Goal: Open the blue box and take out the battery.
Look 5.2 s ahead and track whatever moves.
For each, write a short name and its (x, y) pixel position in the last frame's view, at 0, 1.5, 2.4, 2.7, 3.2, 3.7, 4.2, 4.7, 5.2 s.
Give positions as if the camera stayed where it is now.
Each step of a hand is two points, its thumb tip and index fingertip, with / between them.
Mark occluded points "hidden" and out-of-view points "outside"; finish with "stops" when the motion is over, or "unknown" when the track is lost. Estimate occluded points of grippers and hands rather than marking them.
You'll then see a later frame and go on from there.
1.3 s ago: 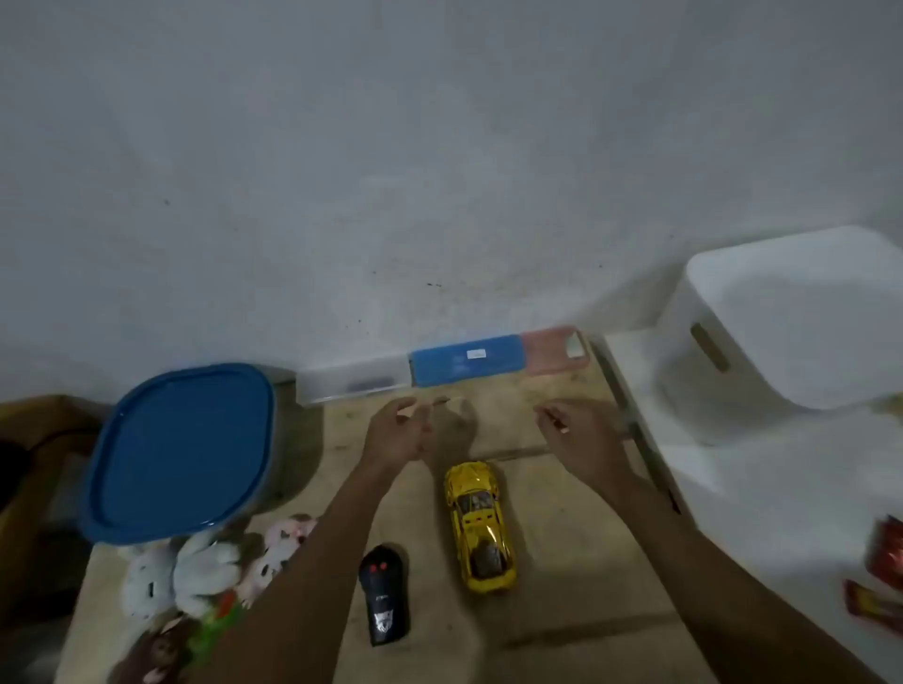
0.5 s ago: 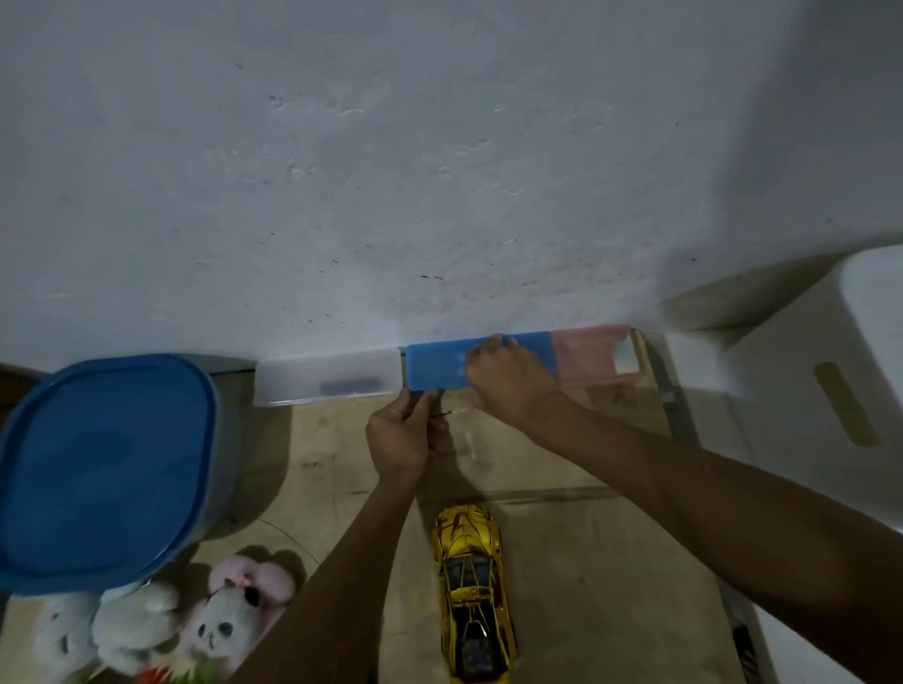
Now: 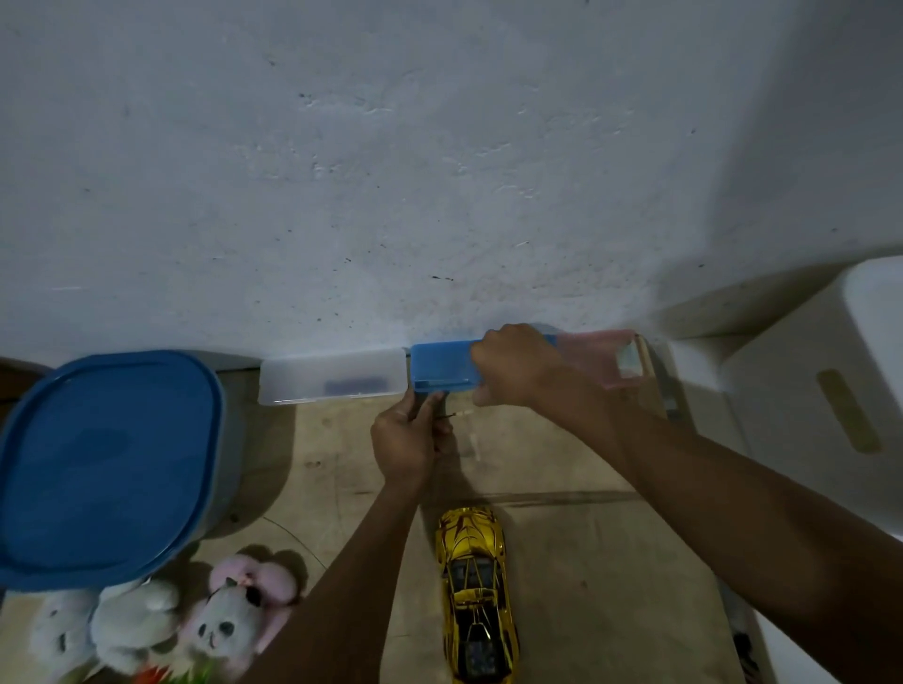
bunch of three blue batteries: hidden (458, 393) (483, 423) (485, 417) (487, 409) (480, 402) stops
left hand: (435, 393)/(439, 387) (418, 398)/(422, 389) (420, 397)/(421, 389) (423, 391)/(424, 387) (430, 402)/(417, 381) (440, 411)/(420, 393) (440, 401)/(433, 400) (480, 408)/(484, 410) (491, 412)/(495, 418)
right hand: (474, 381)/(475, 353) (456, 406)/(466, 386) (471, 425)/(475, 410) (481, 416)/(480, 393) (505, 424)/(508, 391) (509, 406)/(505, 394) (505, 394)/(507, 376) (506, 378)/(499, 361) (534, 391)/(512, 347)

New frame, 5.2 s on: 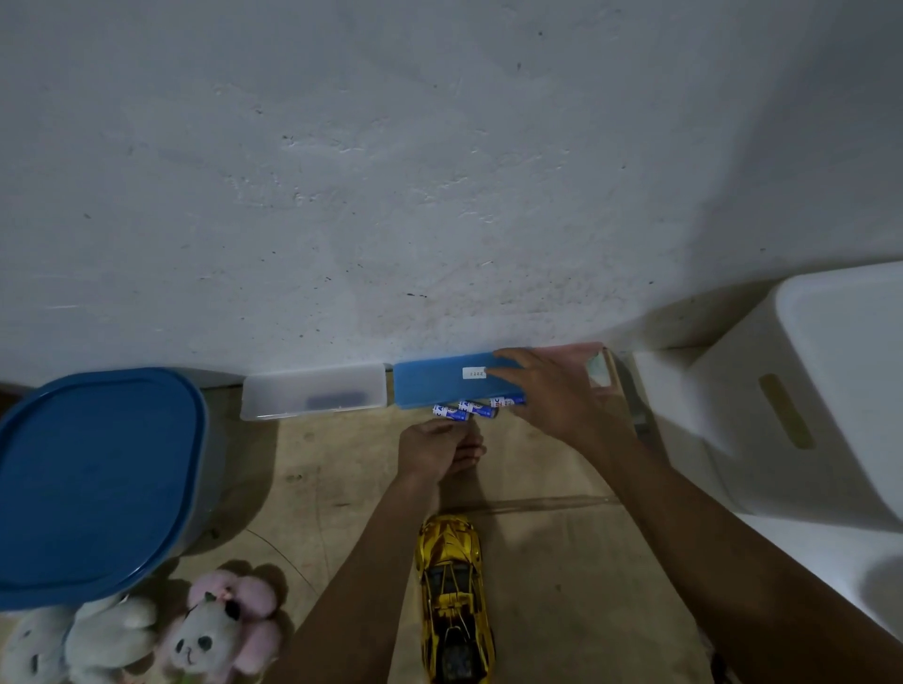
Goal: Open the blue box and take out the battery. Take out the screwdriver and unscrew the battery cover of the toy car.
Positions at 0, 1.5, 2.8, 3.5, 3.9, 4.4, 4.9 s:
clear plastic box: (315, 392) (301, 392) (292, 395) (314, 391) stops
black-handled screwdriver: hidden hidden (301, 398) (320, 405) (368, 418) (437, 440) (442, 446)
left hand: (470, 424)/(474, 430) (288, 421)/(287, 425) (268, 421)/(274, 418) (274, 426)/(289, 432) (274, 427)/(276, 428) (276, 427)/(273, 425) (291, 428)/(273, 432)
right hand: (510, 404)/(489, 361) (330, 404)/(324, 392) (319, 366)/(319, 372) (334, 407)/(335, 397) (370, 431)/(375, 426) (441, 453)/(445, 433) (458, 479)/(467, 463)

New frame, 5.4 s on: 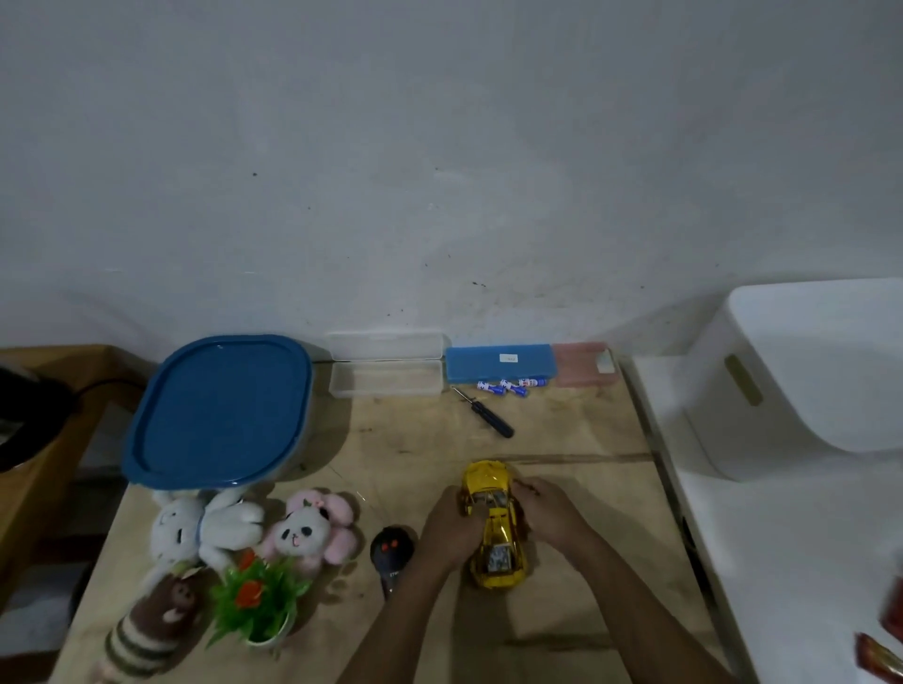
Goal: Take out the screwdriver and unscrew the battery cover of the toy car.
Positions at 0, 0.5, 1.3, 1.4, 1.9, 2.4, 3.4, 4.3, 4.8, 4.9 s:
black-handled screwdriver: (484, 412) (480, 410) (523, 428) (545, 416) (465, 433) (466, 410) (514, 411) (495, 420) stops
gold toy car: (494, 523) (460, 489) (454, 471) (459, 472) (464, 479) (482, 486) (443, 462) (440, 443) stops
black battery cover: hidden hidden (461, 469) (466, 470) hidden hidden (451, 461) (454, 446) stops
left hand: (486, 495)/(477, 496) (452, 448)/(475, 467) (446, 435)/(476, 448) (447, 440)/(480, 453) (446, 452)/(487, 465) (464, 459)/(492, 450) (430, 435)/(456, 439) (440, 420)/(451, 413) stops
right hand: (514, 483)/(504, 492) (515, 429)/(501, 424) (530, 435)/(526, 462) (535, 422)/(546, 460) (473, 455)/(463, 456) (473, 438)/(466, 452) (530, 409)/(518, 443) (512, 434)/(512, 453) stops

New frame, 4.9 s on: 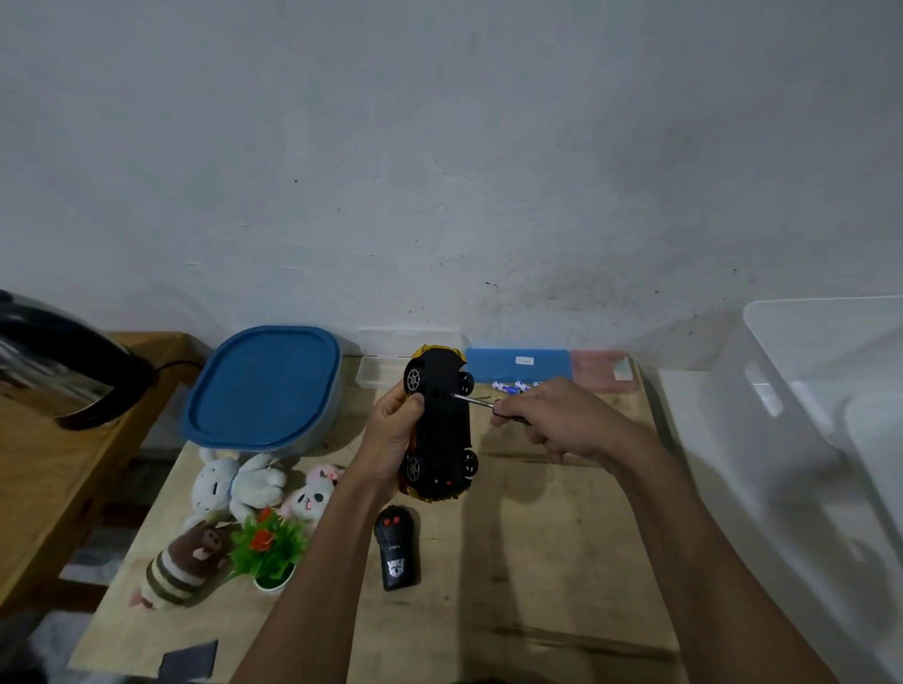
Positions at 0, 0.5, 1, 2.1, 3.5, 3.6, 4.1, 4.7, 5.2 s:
black-handled screwdriver: (497, 408) (496, 402) (493, 391) (487, 370) (508, 369) (511, 368) (519, 364) (527, 362) (526, 356)
gold toy car: (436, 423) (436, 426) (433, 426) (432, 405) (445, 413) (447, 413) (458, 410) stops
black battery cover: (444, 422) (446, 425) (442, 424) (442, 404) (456, 411) (458, 412) (469, 409) (469, 407) (466, 401)
left hand: (430, 395)/(446, 389) (434, 401)/(446, 387) (426, 394)/(441, 390) (422, 374)/(440, 366) (439, 377)/(449, 368) (441, 380)/(450, 367) (447, 379)/(464, 373) (452, 374)/(464, 367) (446, 372)/(466, 368)
right hand: (497, 401)/(491, 425) (492, 403)/(494, 418) (494, 385)/(513, 396) (484, 354)/(510, 369) (515, 359)/(507, 352) (515, 361)/(508, 353) (511, 361)/(533, 351) (518, 353)/(519, 349) (522, 346)/(518, 348)

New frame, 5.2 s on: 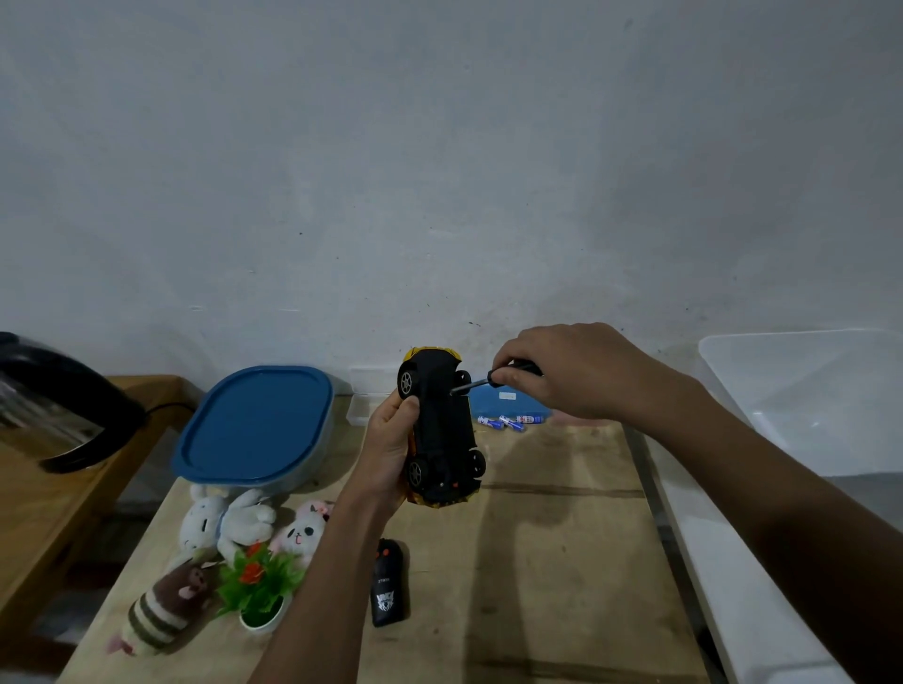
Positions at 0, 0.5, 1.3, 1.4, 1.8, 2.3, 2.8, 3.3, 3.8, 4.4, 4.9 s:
black-handled screwdriver: (497, 377) (498, 378) (499, 381) (499, 381) (499, 381) (498, 382) (494, 381) (491, 377) (482, 383) (487, 431) (498, 443)
gold toy car: (439, 426) (442, 427) (441, 424) (441, 424) (440, 424) (440, 425) (439, 427) (440, 427) (431, 434) (444, 459) (456, 469)
black battery cover: (446, 423) (448, 423) (445, 420) (445, 420) (444, 421) (445, 422) (446, 423) (446, 424) (435, 431) (440, 451) (456, 460)
left hand: (427, 396)/(445, 393) (423, 396)/(447, 393) (423, 396)/(446, 397) (424, 397)/(447, 396) (422, 396)/(444, 395) (422, 394)/(447, 392) (428, 399)/(446, 393) (429, 398)/(443, 388) (422, 406)/(437, 399) (428, 433)/(454, 433) (441, 443)/(466, 439)
right hand: (492, 367)/(490, 371) (495, 369)/(490, 371) (501, 369)/(495, 376) (502, 368)/(496, 376) (503, 365)/(498, 377) (500, 366)/(494, 375) (495, 383)/(490, 371) (488, 367)/(487, 363) (472, 378)/(478, 369) (460, 448)/(471, 446) (467, 459)/(474, 450)

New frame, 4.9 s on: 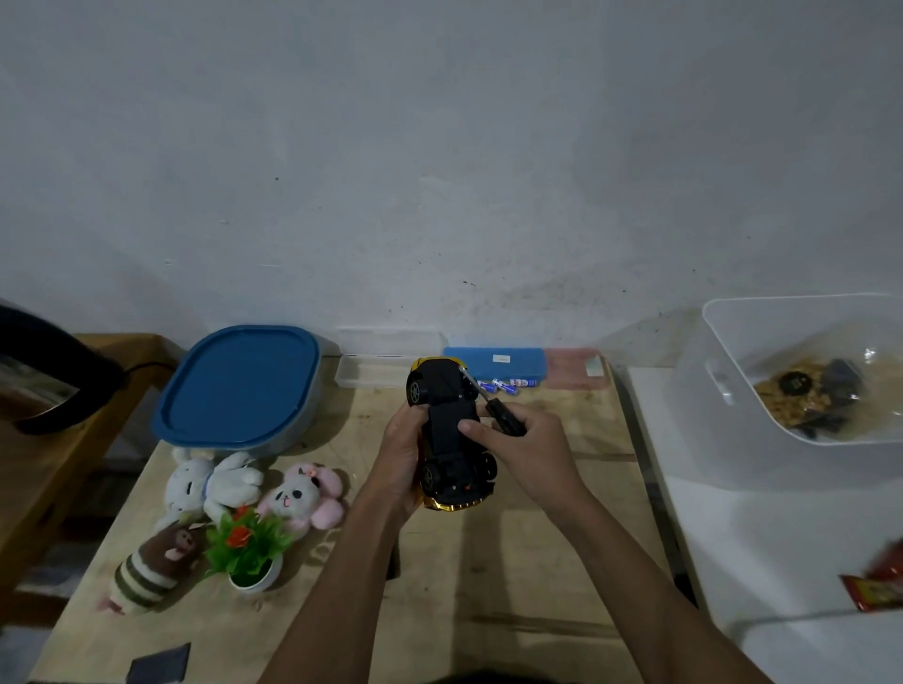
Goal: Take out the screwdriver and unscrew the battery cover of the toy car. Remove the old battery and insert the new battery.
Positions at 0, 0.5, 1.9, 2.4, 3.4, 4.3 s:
black-handled screwdriver: (495, 408) (557, 428) (588, 474) (588, 477) (590, 485) (590, 485)
gold toy car: (450, 433) (432, 438) (444, 443) (447, 437) stops
black battery cover: (450, 426) (521, 440) (553, 487) (553, 487) (553, 487) hidden
left hand: (434, 406)/(461, 402) (416, 413)/(441, 417) (429, 420)/(457, 420) (429, 416)/(456, 417) (440, 410)/(447, 401) (433, 405)/(447, 394)
right hand: (462, 424)/(469, 414) (536, 438)/(538, 450) (583, 485)/(591, 479) (537, 421)/(541, 411) (457, 414)/(455, 429) (479, 399)/(460, 405)

